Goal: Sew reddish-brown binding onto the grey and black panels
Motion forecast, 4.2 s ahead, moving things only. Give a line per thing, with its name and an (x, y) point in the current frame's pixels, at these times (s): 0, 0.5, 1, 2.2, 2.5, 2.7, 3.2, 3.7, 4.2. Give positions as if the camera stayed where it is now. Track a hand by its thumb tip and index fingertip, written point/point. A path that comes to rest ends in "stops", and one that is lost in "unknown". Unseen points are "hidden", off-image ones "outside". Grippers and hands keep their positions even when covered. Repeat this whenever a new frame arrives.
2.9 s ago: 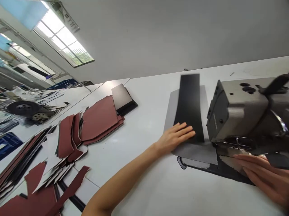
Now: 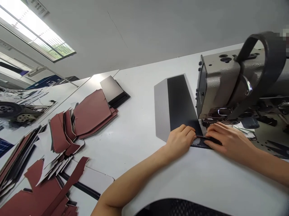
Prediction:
long black panel: (182, 106) (181, 105) (182, 106) (181, 104) (182, 103) (183, 99) (183, 95) (183, 92) (158, 141)
grey panel with reddish-brown edge: (174, 110) (174, 108) (175, 109) (175, 108) (175, 106) (176, 103) (177, 98) (176, 96) (158, 154)
left hand: (196, 136)/(193, 137) (190, 133)/(194, 127) (181, 129)/(180, 117) (194, 136)/(204, 136) (193, 136)/(205, 134) (190, 129)/(203, 131) (194, 123)/(203, 126) (195, 122)/(202, 126) (199, 141)/(203, 130)
right hand: (207, 139)/(206, 139) (208, 135)/(205, 137) (209, 137)/(205, 139) (219, 135)/(209, 134) (221, 136)/(206, 135) (218, 134)/(204, 130) (218, 132)/(207, 129) (217, 133)/(206, 130) (226, 150)/(216, 143)

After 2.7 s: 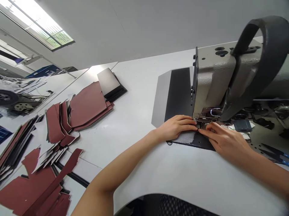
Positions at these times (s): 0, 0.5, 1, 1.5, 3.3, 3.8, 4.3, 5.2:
long black panel: (179, 96) (180, 92) (180, 89) (151, 137) (150, 141) (154, 143) (158, 142) (152, 140)
grey panel with reddish-brown edge: (172, 100) (173, 95) (172, 92) (149, 150) (148, 156) (152, 158) (155, 158) (152, 156)
left hand: (185, 127)/(197, 130) (189, 121)/(198, 125) (190, 121)/(197, 125) (192, 140)/(197, 129) (193, 167)/(196, 147) (195, 162)/(203, 148) (193, 159)/(203, 147) (190, 156)/(198, 148)
right hand: (212, 134)/(199, 129) (212, 133)/(202, 128) (211, 133)/(201, 129) (218, 151)/(209, 143) (206, 171)/(205, 156) (208, 170)/(201, 158) unknown

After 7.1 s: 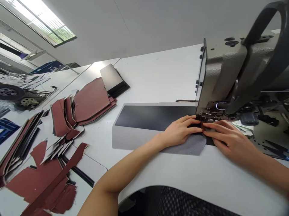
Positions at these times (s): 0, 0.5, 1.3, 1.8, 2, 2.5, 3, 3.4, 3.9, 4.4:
long black panel: (157, 118) (158, 115) (159, 118) (160, 116) (159, 117) (158, 111) (159, 107) (151, 130) stops
grey panel with reddish-brown edge: (157, 129) (158, 126) (158, 129) (159, 128) (157, 128) (157, 121) (158, 117) (155, 142) (153, 143) (153, 140)
left hand: (193, 131)/(202, 131) (208, 146)/(200, 135) (196, 135)/(202, 140) (193, 139)/(202, 138) (194, 138)/(202, 137) (192, 132)/(200, 132) (191, 126)/(200, 125) (196, 132)/(203, 127) (198, 136)/(203, 130) (197, 137)/(204, 133)
right hand: (214, 136)/(202, 134) (209, 133)/(202, 133) (205, 127)/(205, 132) (205, 127)/(203, 130) (212, 132)/(202, 131) (215, 130)/(203, 125) (213, 129)/(203, 123) (210, 137)/(206, 134) (207, 139)/(203, 140) (215, 139)/(201, 137)

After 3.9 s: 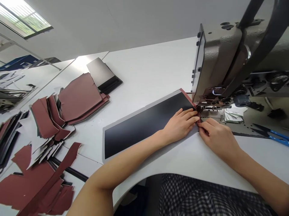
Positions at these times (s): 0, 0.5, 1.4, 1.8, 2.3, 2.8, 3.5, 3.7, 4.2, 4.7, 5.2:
long black panel: (149, 124) (148, 122) (153, 109) (151, 151) (158, 149) (162, 141) (163, 141) (163, 141) (159, 148) (158, 157) (165, 161)
grey panel with reddish-brown edge: (153, 134) (152, 131) (156, 117) (171, 155) (176, 152) (179, 150) (179, 148) (179, 148) (177, 151) (175, 160) (180, 164)
small black fabric tab: hidden hidden hidden hidden hidden (253, 105) (221, 141) (211, 139) (217, 120) (215, 124) hidden
left hand: (194, 125)/(199, 120) (193, 126)/(200, 122) (190, 109)/(195, 110) (194, 122)/(196, 114) (196, 116)/(195, 109) (194, 127)/(198, 122) (224, 144)/(224, 137) (212, 139)/(206, 140) (189, 125)/(192, 122) (190, 132)/(194, 124) outside/(197, 215)
right hand: (203, 127)/(199, 128) (211, 126)/(197, 126) (209, 117)/(199, 115) (209, 120)/(198, 120) (208, 122)/(198, 120) (265, 108)/(258, 110) (231, 146)/(226, 139) (213, 144)/(209, 135) (218, 119)/(220, 125) (218, 122)/(219, 124) (244, 161)/(237, 147)

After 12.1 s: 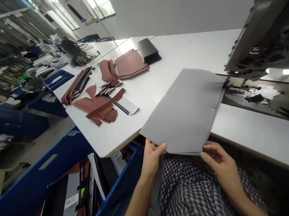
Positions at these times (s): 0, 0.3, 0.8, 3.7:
plain grey lining panel: (187, 111) (180, 114) (175, 115) (138, 92)
right hand: (202, 154)/(203, 150) (199, 145)/(199, 152) (199, 144)/(196, 150) unknown

